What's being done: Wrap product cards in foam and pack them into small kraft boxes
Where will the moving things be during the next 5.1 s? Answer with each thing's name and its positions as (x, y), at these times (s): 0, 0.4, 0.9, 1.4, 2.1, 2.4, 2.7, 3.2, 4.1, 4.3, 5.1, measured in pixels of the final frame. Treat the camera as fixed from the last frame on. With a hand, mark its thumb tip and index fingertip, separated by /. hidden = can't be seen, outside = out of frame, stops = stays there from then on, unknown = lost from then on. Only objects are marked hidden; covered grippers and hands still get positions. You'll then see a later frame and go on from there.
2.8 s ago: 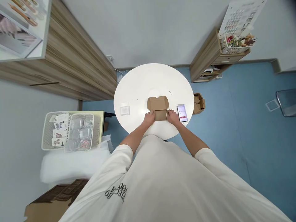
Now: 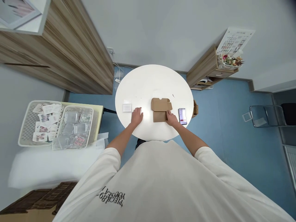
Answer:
small kraft cardboard box: (160, 110) (160, 111) (161, 110) (161, 111) (164, 110) (163, 110) (163, 111) (162, 113) (160, 117) (159, 117) (161, 113)
white foam-wrapped packet: (127, 108) (127, 108) (129, 109) (159, 112) (162, 115) (160, 116) (160, 116) (160, 116) hidden hidden hidden
left hand: (142, 113)/(142, 108) (128, 108)/(122, 106) (129, 109)/(127, 109) (157, 114)/(157, 112) (158, 113)/(159, 109) (155, 110)/(153, 107) (157, 112)/(157, 107) (150, 104)/(153, 109) (152, 123)/(154, 119) (152, 125)/(154, 120) (153, 115)/(153, 111)
right hand: (167, 121)/(166, 112) (166, 121)/(166, 111) (167, 121)/(166, 111) (167, 121)/(166, 112) (168, 118)/(169, 111) (172, 110)/(172, 107) (171, 110)/(170, 108) (178, 107)/(170, 109) (167, 124)/(166, 119) (166, 125)/(166, 120) (169, 117)/(168, 111)

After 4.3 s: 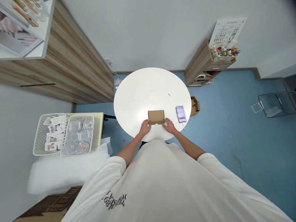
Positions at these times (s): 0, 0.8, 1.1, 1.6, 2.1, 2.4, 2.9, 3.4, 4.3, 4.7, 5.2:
small kraft cardboard box: (156, 117) (156, 113) (156, 113) (156, 112) (157, 112) (158, 114) (159, 121) (170, 117) (187, 113) (195, 109) (195, 109)
left hand: (150, 126)/(151, 121) (149, 116)/(149, 112) (148, 116)/(150, 112) (148, 116)/(150, 111) (148, 120)/(148, 109) (147, 121)/(149, 113) (148, 128)/(149, 124) (163, 124)/(165, 115) (193, 115)/(194, 106) (200, 108)/(200, 98) (194, 110)/(194, 101)
right hand: (163, 125)/(163, 119) (165, 116)/(164, 110) (166, 116)/(163, 110) (166, 113)/(163, 109) (161, 115)/(165, 107) (161, 117)/(165, 111) (160, 126)/(160, 125) (175, 123)/(176, 121) (203, 117)/(202, 116) unknown

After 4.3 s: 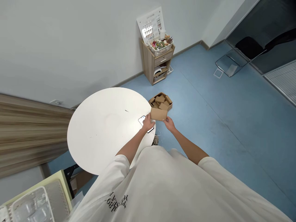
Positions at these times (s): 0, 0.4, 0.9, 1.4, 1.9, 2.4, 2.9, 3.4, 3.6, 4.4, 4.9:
small kraft cardboard box: (159, 114) (164, 106) (164, 106) (164, 106) hidden hidden hidden hidden hidden hidden hidden
clear hinged plastic case: hidden hidden hidden hidden hidden hidden hidden hidden outside outside (57, 204)
left hand: (154, 122)/(151, 112) (157, 112)/(152, 102) (151, 118)/(147, 109) (131, 135)/(126, 126) (95, 173)/(90, 163) (63, 221)/(56, 214) outside outside outside outside (54, 214)/(51, 205)

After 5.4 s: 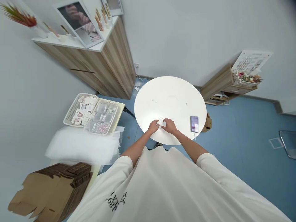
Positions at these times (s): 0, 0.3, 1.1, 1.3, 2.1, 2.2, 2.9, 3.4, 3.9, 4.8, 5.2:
clear hinged plastic case: (161, 122) (168, 122) (169, 120) (169, 120) (168, 120) (167, 120) (167, 120) (167, 120) (167, 120) (167, 117) (167, 117)
left hand: (158, 125)/(159, 121) (165, 128)/(165, 124) (167, 123)/(167, 119) (167, 126)/(167, 123) (165, 123)/(165, 118) (165, 121)/(165, 117) (165, 118)/(165, 118) (165, 118)/(166, 117) (165, 121)/(164, 117) (164, 126)/(163, 121) (151, 124)/(151, 121)
right hand: (162, 126)/(163, 122) (169, 125)/(171, 121) (172, 125)/(171, 122) (172, 124)/(171, 120) (172, 123)/(170, 120) (172, 122)/(170, 119) (172, 119)/(169, 120) (172, 119)/(169, 120) (173, 119)/(170, 119) (172, 125)/(171, 123) (168, 120)/(165, 118)

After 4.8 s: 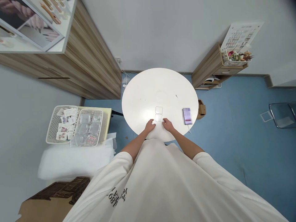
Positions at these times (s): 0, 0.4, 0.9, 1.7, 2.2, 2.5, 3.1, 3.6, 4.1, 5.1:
press-on nail product card: hidden hidden hidden hidden hidden hidden (51, 131) (51, 132) (86, 120) (158, 119)
left hand: (156, 125)/(154, 120) (142, 127)/(141, 123) (99, 139)/(99, 134) (59, 139)/(59, 134) (63, 133)/(59, 130) (61, 134)/(57, 130) (56, 133)/(47, 129) (57, 134)/(45, 129) (93, 123)/(84, 113) (153, 119)/(154, 119)
right hand: (163, 123)/(163, 120) (158, 119)/(156, 117) (118, 129)/(115, 129) (76, 138)/(75, 139) (76, 134)/(77, 135) (77, 134)/(78, 135) (76, 136)/(76, 137) (76, 137)/(76, 137) (90, 121)/(94, 122) (163, 120)/(161, 118)

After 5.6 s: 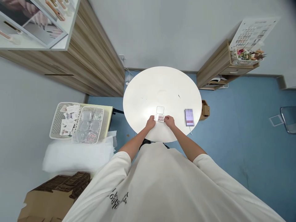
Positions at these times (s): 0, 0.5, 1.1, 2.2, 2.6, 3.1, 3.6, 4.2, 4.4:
clear hinged plastic case: (160, 114) (160, 114) (160, 114) (159, 116) (159, 116) (159, 116) (158, 116) (147, 114) (144, 114)
press-on nail product card: (160, 118) (159, 117) (160, 117) (159, 116) (159, 116) (159, 116) (158, 116) (147, 114) (144, 114)
left hand: (154, 122)/(154, 117) (156, 122)/(155, 116) (158, 113)/(157, 108) (154, 121)/(156, 115) (154, 126)/(159, 121) (153, 129)/(158, 121) (148, 132)/(153, 122) (139, 131)/(143, 124) (136, 132)/(140, 124)
right hand: (165, 120)/(164, 118) (165, 119)/(163, 117) (165, 112)/(165, 109) (164, 119)/(164, 114) (163, 126)/(161, 119) (163, 128)/(161, 118) (161, 131)/(163, 121) (147, 126)/(147, 116) (145, 125)/(145, 115)

